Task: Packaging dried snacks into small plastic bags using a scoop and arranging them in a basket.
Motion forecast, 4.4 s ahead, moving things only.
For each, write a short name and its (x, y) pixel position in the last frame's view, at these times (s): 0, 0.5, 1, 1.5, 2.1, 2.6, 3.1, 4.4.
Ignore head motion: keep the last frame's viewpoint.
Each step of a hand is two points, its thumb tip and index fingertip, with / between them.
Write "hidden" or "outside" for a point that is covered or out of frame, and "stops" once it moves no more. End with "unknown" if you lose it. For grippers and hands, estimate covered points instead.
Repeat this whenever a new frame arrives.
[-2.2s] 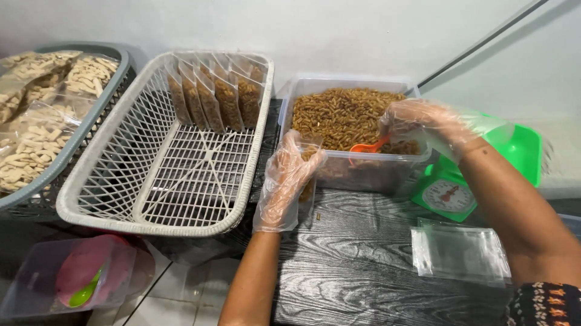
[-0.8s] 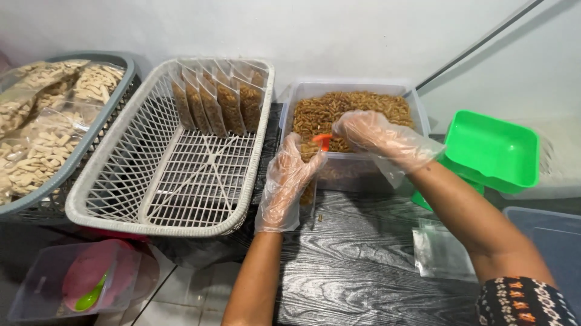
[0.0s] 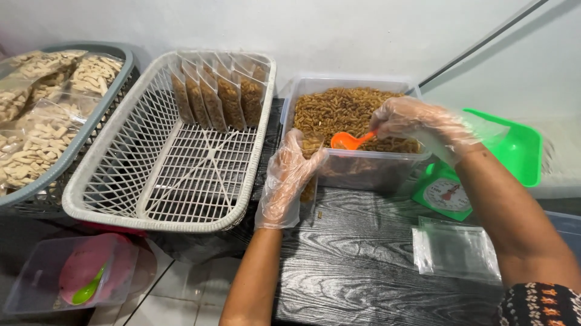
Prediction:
orange plastic scoop: (350, 140) (321, 122) (338, 141) (322, 162) stops
small clear bag of brown snacks: (309, 177) (311, 173) (308, 175) (300, 190) (302, 195) (312, 203) (318, 213) (353, 209)
left hand: (328, 151)/(304, 139) (330, 151)/(304, 136) (326, 156)/(302, 138) (320, 187)/(294, 171) (325, 208)/(299, 175) (333, 217)/(314, 187) (334, 228)/(326, 196) (324, 218)/(321, 213)
right hand: (381, 133)/(369, 130) (341, 117)/(367, 130) (360, 137)/(369, 139) (337, 199)/(338, 194) (321, 225)/(325, 219) (325, 190)/(323, 187) (324, 205)/(330, 202) (383, 194)/(384, 202)

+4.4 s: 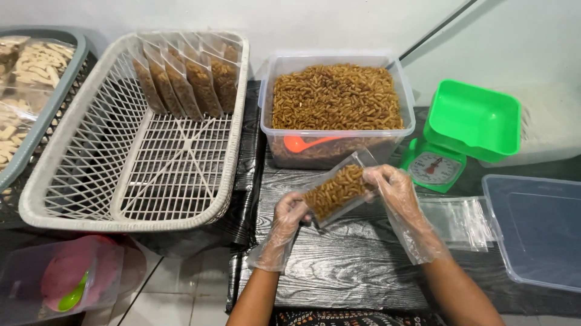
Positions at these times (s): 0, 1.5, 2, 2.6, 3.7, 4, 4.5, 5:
small clear bag of brown snacks: (338, 190) (327, 195) (331, 192) (329, 191) (507, 81) (483, 101) (482, 103) (494, 92)
left hand: (309, 202)/(306, 197) (296, 196)/(296, 197) (300, 196)/(301, 202) (301, 197)/(301, 200) (305, 203)/(304, 204) stops
right hand: (367, 173)/(367, 181) (358, 187)/(355, 194) (365, 181)/(362, 186) (362, 182)/(358, 187) (572, 35)/(564, 45) (517, 59)/(516, 70) (512, 69)/(525, 53) (526, 60)/(531, 63)

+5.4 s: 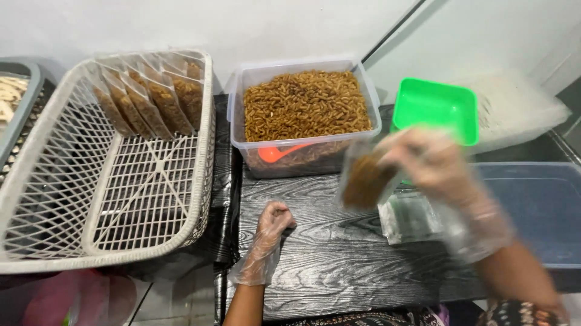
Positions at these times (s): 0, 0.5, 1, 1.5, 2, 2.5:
small clear bag of brown snacks: (366, 177) (315, 236) (309, 246) (314, 247) (313, 249) (317, 251)
left hand: (291, 214)/(285, 208) (306, 222)/(312, 204) (302, 215)/(301, 216) (304, 214)/(306, 222) stops
right hand: (384, 156)/(388, 157) (313, 204)/(317, 207) (325, 209)/(324, 214) (320, 209)/(320, 210) (322, 212)/(321, 215) (323, 216)/(321, 216)

